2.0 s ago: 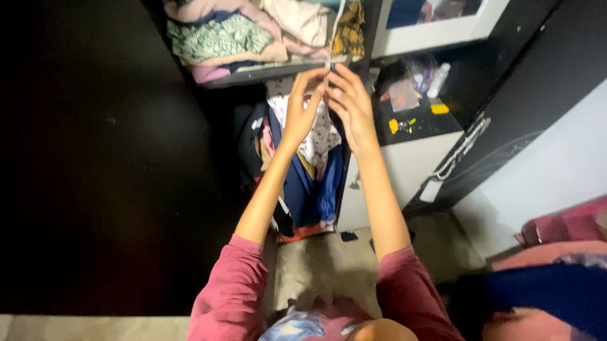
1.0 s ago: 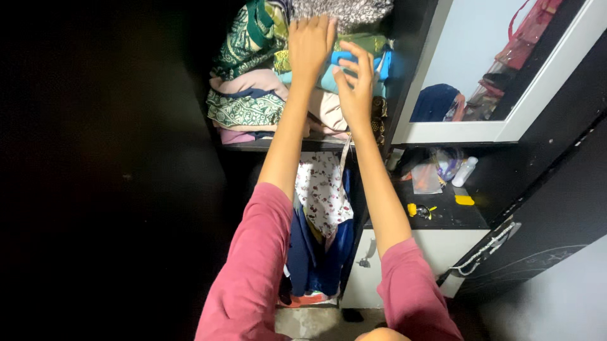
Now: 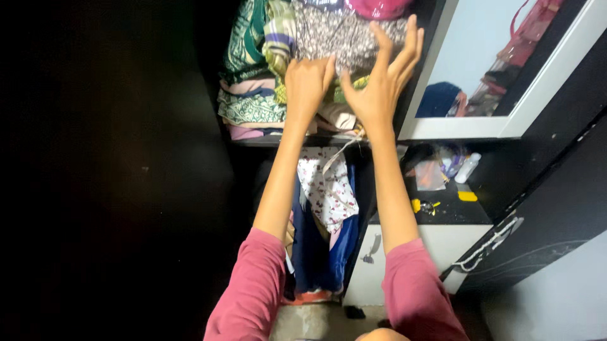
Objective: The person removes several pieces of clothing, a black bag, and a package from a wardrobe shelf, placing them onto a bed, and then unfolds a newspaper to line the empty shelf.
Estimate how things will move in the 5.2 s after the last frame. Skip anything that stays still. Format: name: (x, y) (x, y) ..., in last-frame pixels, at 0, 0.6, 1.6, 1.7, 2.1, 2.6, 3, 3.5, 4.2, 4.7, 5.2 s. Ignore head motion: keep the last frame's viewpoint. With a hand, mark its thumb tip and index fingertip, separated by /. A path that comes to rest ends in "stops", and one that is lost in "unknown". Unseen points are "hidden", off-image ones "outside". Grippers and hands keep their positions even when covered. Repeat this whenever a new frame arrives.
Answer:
stack of patterned clothes with clear plastic package: (337, 40) (328, 44) (327, 77) (331, 88) (328, 175) (334, 292) outside outside outside outside outside
left hand: (335, 58)/(326, 71) (301, 93)/(292, 88) (279, 126)/(312, 109) (280, 131)/(314, 116) (285, 180)/(319, 169) (294, 265)/(327, 255) (293, 315)/(326, 304) outside outside outside outside
right hand: (345, 71)/(375, 27) (353, 79)/(356, 41) (348, 111)/(367, 111) (353, 132)/(369, 131) (348, 234)/(361, 238) outside outside outside outside outside outside

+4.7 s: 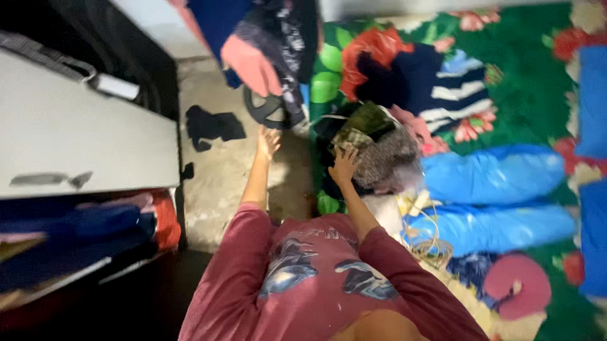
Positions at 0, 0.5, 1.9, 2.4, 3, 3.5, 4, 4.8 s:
stack of patterned clothes with clear plastic package: (377, 150) (372, 174) hidden hidden hidden hidden hidden hidden
left hand: (259, 113)/(266, 114) (216, 134)/(226, 128) unknown
right hand: (327, 166)/(336, 140) (264, 161)/(259, 135) outside outside outside outside outside outside

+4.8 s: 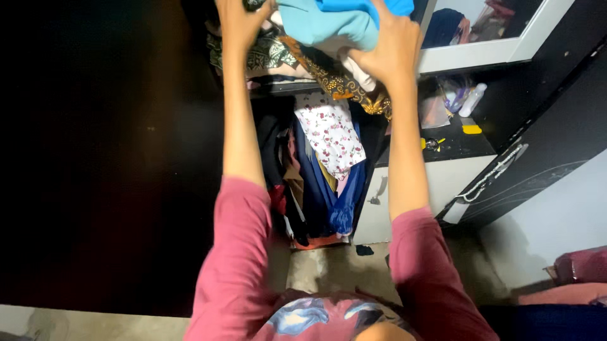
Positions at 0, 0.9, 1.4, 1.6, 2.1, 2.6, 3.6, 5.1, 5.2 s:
stack of blue and teal clothes: (341, 19) (367, 65) (367, 102) (358, 105) (347, 117) (346, 124) (341, 210) (318, 239) (318, 242)
green patterned prayer mat: hidden (274, 11) (273, 40) (259, 51) (261, 71) (284, 86) (324, 113) (309, 213) (308, 218)
right hand: (346, 49)/(367, 4) (365, 146)/(381, 107) (339, 181)/(358, 136) (325, 177)/(348, 133) (336, 190)/(352, 131) unknown

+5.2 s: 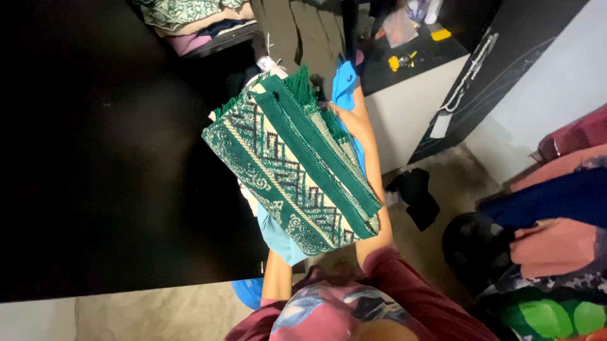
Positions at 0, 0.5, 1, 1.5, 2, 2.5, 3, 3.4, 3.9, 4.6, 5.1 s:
stack of blue and teal clothes: (308, 185) (306, 172) (293, 184) (326, 217) (406, 278) outside outside outside stops
green patterned prayer mat: (294, 169) (291, 147) (277, 134) (334, 184) (434, 257) outside outside outside stops
left hand: (283, 172)/(297, 165) (288, 176)/(301, 171) (277, 182)/(289, 176) (324, 216)/(331, 217) (424, 280)/(419, 283) outside outside outside (514, 260)/(518, 258) (352, 151)/(355, 144) (275, 18)/(270, 1)
right hand: (332, 105)/(355, 73) (317, 83)/(360, 21) (300, 83)/(307, 59) (374, 148)/(376, 134) (522, 278)/(536, 275) outside outside outside (513, 269)/(517, 260) (369, 164)/(365, 155) (303, 31)/(304, 16)

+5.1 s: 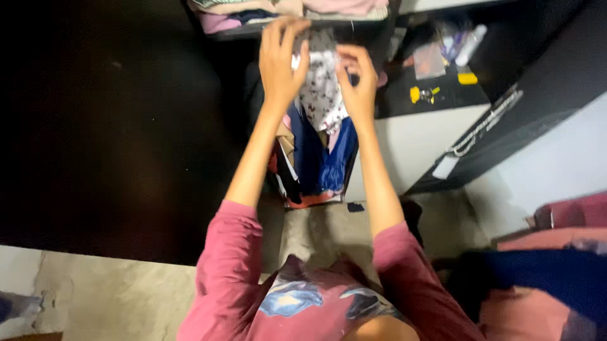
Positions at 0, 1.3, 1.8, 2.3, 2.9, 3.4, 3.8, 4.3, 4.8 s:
folded yellow and pink clothes: hidden outside outside (347, 31) (333, 192) outside outside outside outside
left hand: (306, 47)/(306, 27) outside (305, 5)/outside (312, 19)/outside (330, 191)/(337, 185) (429, 317)/(439, 314) outside outside outside
right hand: (335, 67)/(341, 50) outside outside (330, 63)/(361, 44) (333, 254)/(329, 246) outside outside outside outside

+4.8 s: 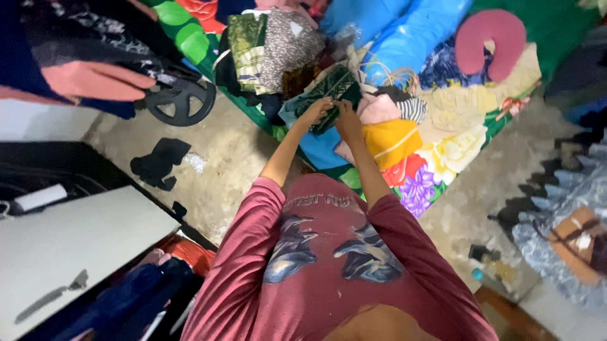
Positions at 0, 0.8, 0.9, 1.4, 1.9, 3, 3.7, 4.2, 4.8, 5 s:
left hand: (329, 97)/(331, 95) (186, 131)/(187, 122) (168, 150)/(167, 143) (25, 307)/(12, 308) outside outside outside outside outside outside
right hand: (336, 120)/(337, 101) (210, 128)/(194, 121) (188, 149)/(172, 144) (29, 309)/(3, 322) outside outside outside outside outside outside

